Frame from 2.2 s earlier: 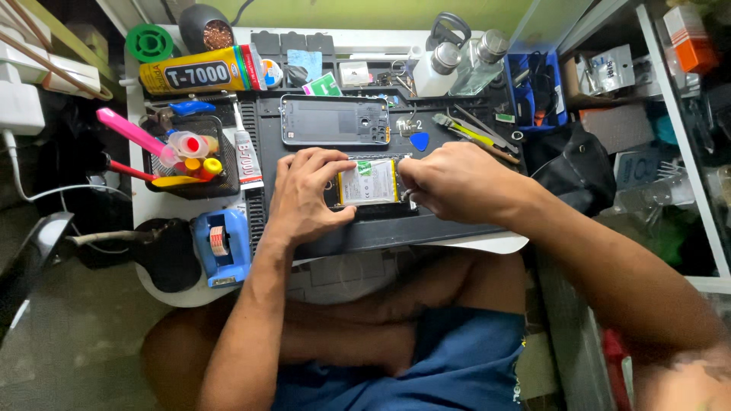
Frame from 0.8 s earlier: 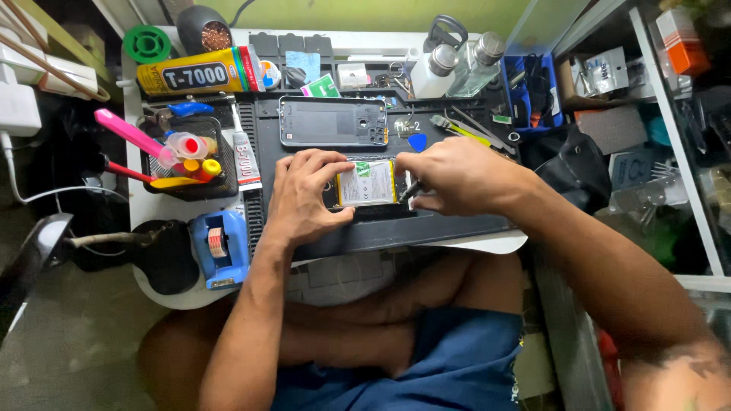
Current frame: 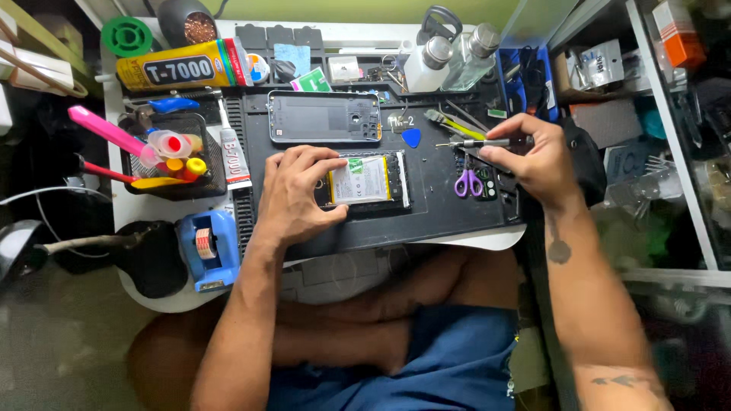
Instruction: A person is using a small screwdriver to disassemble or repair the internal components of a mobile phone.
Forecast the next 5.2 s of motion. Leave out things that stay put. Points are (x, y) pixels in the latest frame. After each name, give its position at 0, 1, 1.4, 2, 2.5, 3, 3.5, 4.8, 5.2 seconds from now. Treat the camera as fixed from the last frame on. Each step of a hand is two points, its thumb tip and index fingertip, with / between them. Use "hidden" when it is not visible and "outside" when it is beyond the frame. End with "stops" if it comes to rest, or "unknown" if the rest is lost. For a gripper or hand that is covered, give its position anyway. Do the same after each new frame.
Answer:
small black precision screwdriver: (489, 143) (480, 183) (454, 184) (447, 188) (446, 188) (445, 187) (445, 186) (428, 168) (428, 168)
left hand: (348, 207)/(344, 164) (347, 207)/(343, 166) (346, 207)/(344, 165) (347, 207)/(343, 164) (346, 208)/(343, 166) (346, 207)/(342, 166) (347, 207)/(343, 166) (374, 170)/(379, 162) (370, 170)/(376, 163)
right hand: (482, 150)/(488, 133) (477, 189)/(480, 179) (452, 189)/(456, 181) (443, 190)/(445, 185) (442, 192)/(444, 184) (443, 192)/(445, 184) (444, 194)/(445, 183) (421, 173)/(424, 162) (421, 176)/(423, 163)

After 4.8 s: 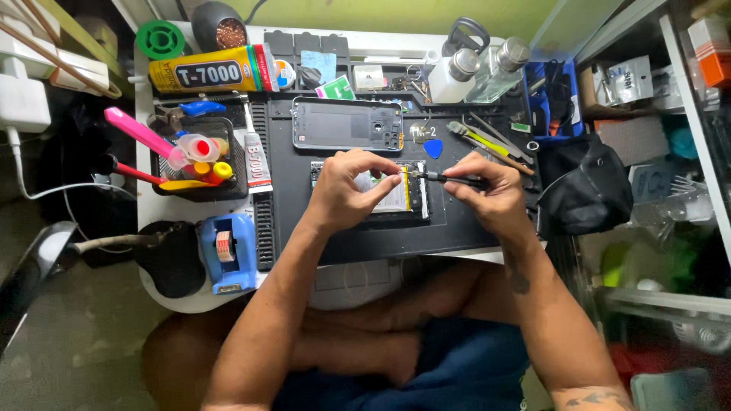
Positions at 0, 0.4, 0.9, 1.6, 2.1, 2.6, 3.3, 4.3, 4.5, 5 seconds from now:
small black precision screwdriver: (450, 179) (450, 180) (451, 183) (470, 190) (468, 203) stops
left hand: (396, 179)/(402, 172) (392, 178)/(398, 172) (394, 178)/(399, 175) (400, 209)/(400, 173) (411, 214)/(400, 172) stops
right hand: (443, 184)/(446, 173) (443, 187)/(445, 174) (445, 189)/(444, 184) (469, 196)/(466, 192) (466, 210)/(463, 203) (467, 209)/(461, 203) stops

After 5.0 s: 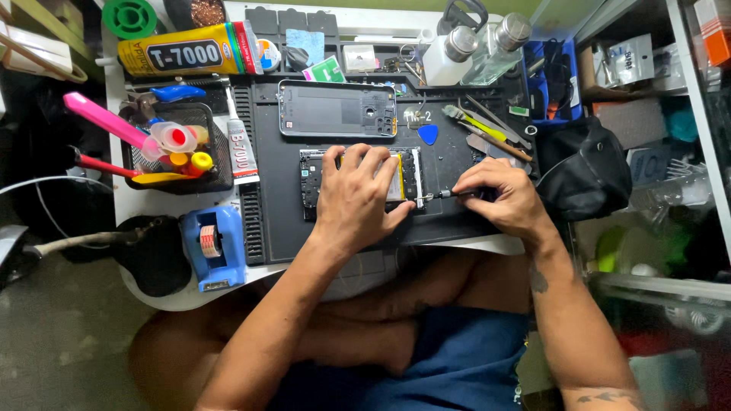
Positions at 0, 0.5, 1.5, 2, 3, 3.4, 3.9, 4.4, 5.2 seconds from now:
small black precision screwdriver: (460, 193) (460, 193) (459, 193) (456, 191) (454, 194) (454, 193) (454, 193) (451, 193) (434, 191)
left hand: (406, 204)/(396, 160) (405, 204)/(395, 160) (405, 204)/(396, 160) (406, 204)/(395, 161) (409, 202)/(397, 160) (409, 202)/(397, 158) (408, 203)/(397, 160) (407, 203)/(398, 160) (371, 208)/(369, 159)
right hand: (460, 201)/(454, 194) (459, 199)/(454, 193) (460, 200)/(455, 193) (463, 192)/(455, 196) (464, 196)/(460, 201) (462, 196)/(456, 200) (464, 195)/(459, 197) (462, 195)/(458, 200) (444, 185)/(448, 189)

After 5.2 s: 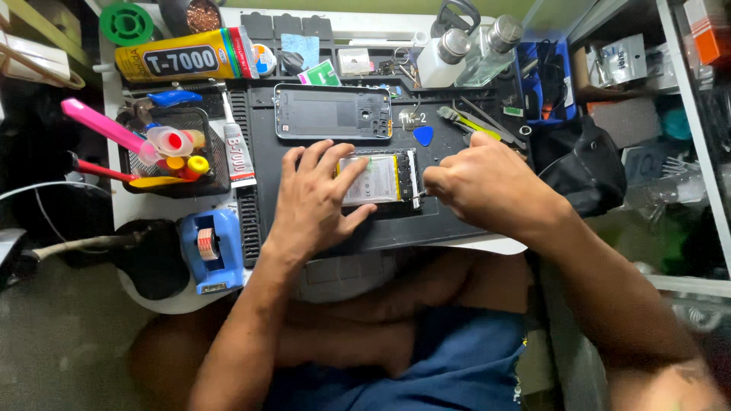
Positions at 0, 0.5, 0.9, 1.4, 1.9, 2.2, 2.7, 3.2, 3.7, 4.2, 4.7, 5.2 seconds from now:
small black precision screwdriver: (428, 192) (423, 190) (433, 187) (428, 185) (435, 185) (429, 186) (426, 186) (433, 183) (452, 175) (496, 177) (492, 175) (465, 160)
left hand: (366, 209)/(364, 161) (357, 208)/(348, 159) (355, 210)/(347, 156) (354, 211)/(347, 149) (357, 211)/(346, 147) (356, 212)/(345, 146) (356, 212)/(345, 146) (357, 210)/(345, 147) (357, 211)/(347, 151) (357, 210)/(346, 152) (358, 211)/(346, 153) (358, 212)/(347, 160)
right hand: (438, 185)/(442, 190) (421, 176)/(425, 168) (436, 195)/(432, 180) (430, 194)/(427, 180) (438, 197)/(436, 173) (424, 196)/(425, 174) (424, 181)/(440, 175) (437, 192)/(441, 178) (427, 191)/(431, 177) (491, 173)/(495, 170) (484, 174)/(488, 172) (465, 162)/(471, 153)

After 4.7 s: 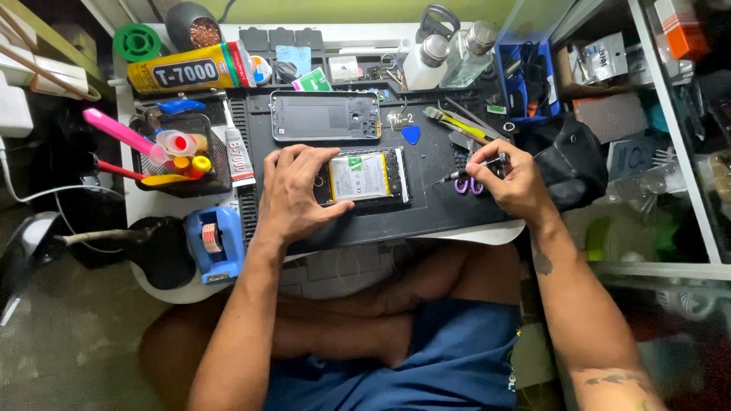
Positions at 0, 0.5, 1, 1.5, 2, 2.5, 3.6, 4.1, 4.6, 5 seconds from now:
small black precision screwdriver: (474, 168) (448, 155) (439, 163) (438, 162) (437, 163) (436, 163) (398, 146) (400, 144) (399, 145) (408, 138)
right hand: (466, 167)/(470, 165) (448, 156)/(453, 148) (429, 160)/(431, 157) (429, 158)/(431, 158) (431, 160)/(431, 157) (432, 162)/(434, 157) (398, 132)/(419, 136) (404, 140)/(413, 131) (401, 137)/(414, 131) (407, 149)/(401, 128)

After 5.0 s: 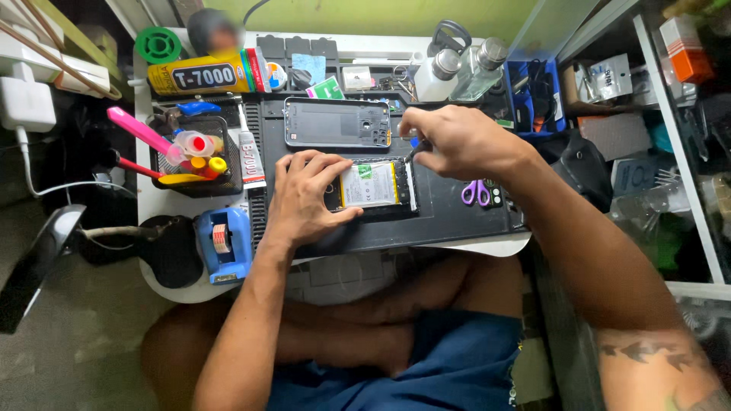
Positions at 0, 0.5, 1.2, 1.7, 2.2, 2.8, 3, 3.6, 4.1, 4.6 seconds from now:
small black precision screwdriver: (419, 147) (417, 148) (420, 145) (478, 160) (473, 173) (477, 184) (478, 189) (444, 179) (424, 168) (432, 145)
left hand: (357, 210)/(350, 164) (358, 210)/(351, 165) (358, 210)/(351, 164) (357, 208)/(349, 165) (358, 210)/(349, 164) (357, 210)/(350, 164) (357, 211)/(350, 165) (389, 173)/(387, 163) (381, 150)/(384, 146) (377, 148)/(375, 148)
right hand: (418, 158)/(413, 138) (412, 155)/(427, 143) (413, 157)/(421, 145) (473, 162)/(478, 152) (471, 175)/(474, 165) (471, 187)/(474, 181) (472, 192)/(474, 190) (438, 181)/(443, 175) (421, 176)/(429, 169) (430, 149)/(434, 140)

